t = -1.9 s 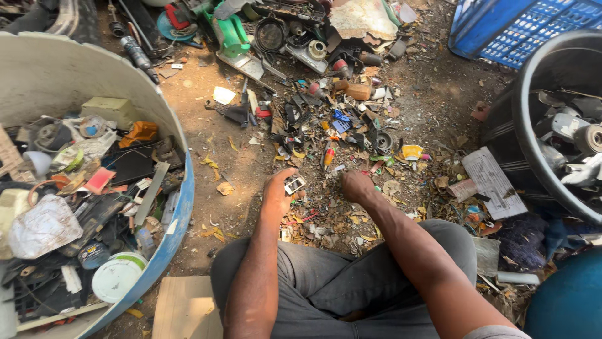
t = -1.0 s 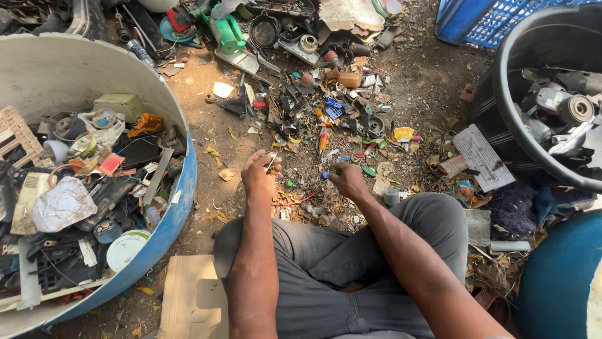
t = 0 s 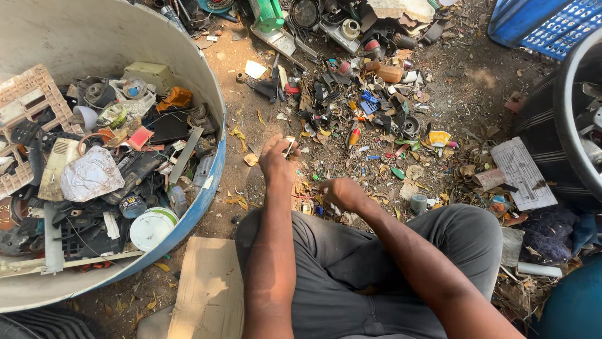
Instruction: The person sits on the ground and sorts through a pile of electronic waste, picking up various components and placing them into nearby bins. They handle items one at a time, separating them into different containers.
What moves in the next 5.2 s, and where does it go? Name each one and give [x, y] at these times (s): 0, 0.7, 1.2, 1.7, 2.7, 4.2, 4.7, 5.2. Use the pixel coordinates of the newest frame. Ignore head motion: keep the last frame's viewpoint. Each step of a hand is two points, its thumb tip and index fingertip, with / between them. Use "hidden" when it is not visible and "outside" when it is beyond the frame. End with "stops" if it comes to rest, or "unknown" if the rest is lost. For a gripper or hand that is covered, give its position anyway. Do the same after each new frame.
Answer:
small white rectangular switch part: [289, 147] [271, 152] [299, 155] [342, 169] hidden hidden hidden hidden
red and yellow glue tube: [354, 136] [354, 136] [354, 136] [354, 136] [354, 136] [355, 141] [326, 165] [363, 185]
left hand: [285, 142]/[280, 135] [267, 146]/[261, 142] [286, 144]/[293, 142] [309, 140]/[328, 133] [308, 143]/[309, 145] [318, 151]/[322, 158] [317, 145]/[327, 155] [311, 145]/[316, 152]
right hand: [323, 193]/[318, 185] [282, 188]/[278, 180] [336, 162]/[333, 161] [355, 155]/[344, 157] [354, 171]/[355, 168] [347, 144]/[359, 138] [329, 161]/[326, 156] [358, 151]/[361, 151]

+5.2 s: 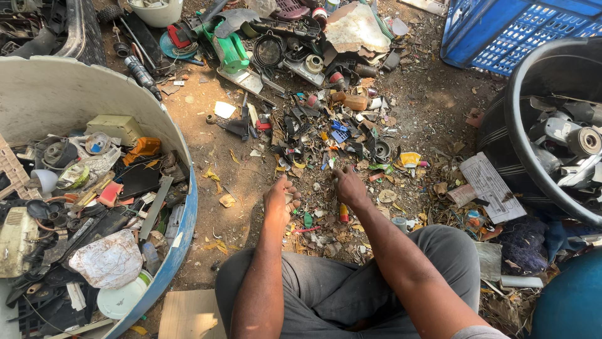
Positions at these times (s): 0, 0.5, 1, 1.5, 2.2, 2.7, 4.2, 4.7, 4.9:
round grey housing: [381, 149] [381, 149] [381, 149] [381, 149] [381, 149] [381, 149] [381, 149] [381, 149] [358, 159]
black eyeglasses: hidden hidden hidden hidden [363, 147] [328, 162] outside hidden hidden
left hand: [284, 178]/[290, 184] [281, 175]/[289, 182] [277, 174]/[285, 180] [282, 173]/[289, 180] [292, 183]/[293, 179] [293, 175]/[296, 181] [266, 178]/[268, 179] [285, 185]/[283, 181] [284, 185]/[285, 185]
right hand: [334, 177]/[337, 177] [322, 179]/[324, 179] [312, 192]/[323, 176] [366, 173]/[366, 177] [380, 160]/[378, 159] [331, 180]/[331, 178] [252, 126]/[255, 111] [379, 157]/[379, 144] [352, 175]/[350, 164]

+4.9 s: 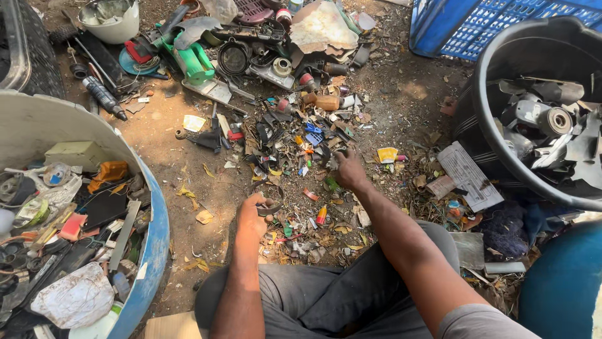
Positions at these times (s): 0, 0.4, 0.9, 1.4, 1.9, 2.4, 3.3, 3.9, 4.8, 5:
round grey housing: [333, 162] [303, 187] [309, 186] [281, 195] [269, 191] [233, 189] hidden hidden hidden hidden
left hand: [262, 196]/[263, 194] [270, 199]/[263, 192] [269, 191]/[264, 191] [284, 193]/[277, 190] [269, 189]/[264, 186] [244, 183]/[245, 188] [142, 234]/[153, 201] [276, 188]/[277, 195] [276, 187]/[281, 197] [273, 188]/[284, 197]
right hand: [331, 177]/[329, 166] [324, 180]/[322, 174] [315, 178]/[321, 177] [288, 209]/[291, 207] [315, 166]/[313, 166] [279, 183]/[281, 179] [254, 156]/[253, 151] [315, 188]/[315, 182] [338, 174]/[338, 181] [310, 187]/[306, 185]

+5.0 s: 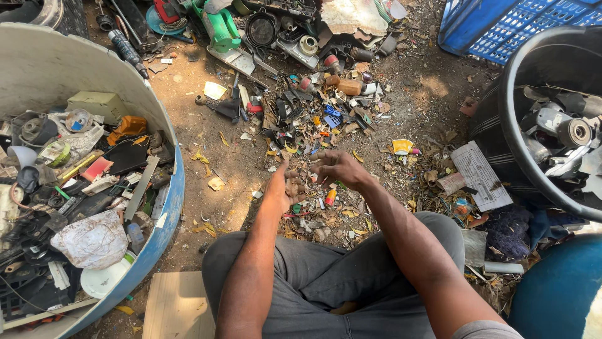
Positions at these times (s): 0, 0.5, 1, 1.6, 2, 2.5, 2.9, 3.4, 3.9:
red and yellow glue tube: [330, 196] [300, 181] hidden hidden hidden hidden [282, 180] [264, 179] hidden
thin red wire: [298, 215] [298, 215] [298, 215] [298, 215] [298, 215] [298, 215] [298, 215] [286, 213] [272, 165]
left hand: [285, 164]/[295, 174] [286, 161]/[295, 173] [289, 165]/[290, 170] [286, 168]/[283, 167] [299, 203]/[298, 202] [290, 176]/[286, 175] [282, 160]/[285, 171] [266, 157]/[266, 160] [296, 174]/[292, 172]
right hand: [322, 167]/[318, 166] [318, 179]/[315, 175] [323, 175]/[329, 180] [322, 172]/[323, 181] [308, 204]/[315, 202] [305, 196]/[311, 198] [306, 171]/[308, 173] [305, 207]/[312, 215] [302, 182]/[299, 185]

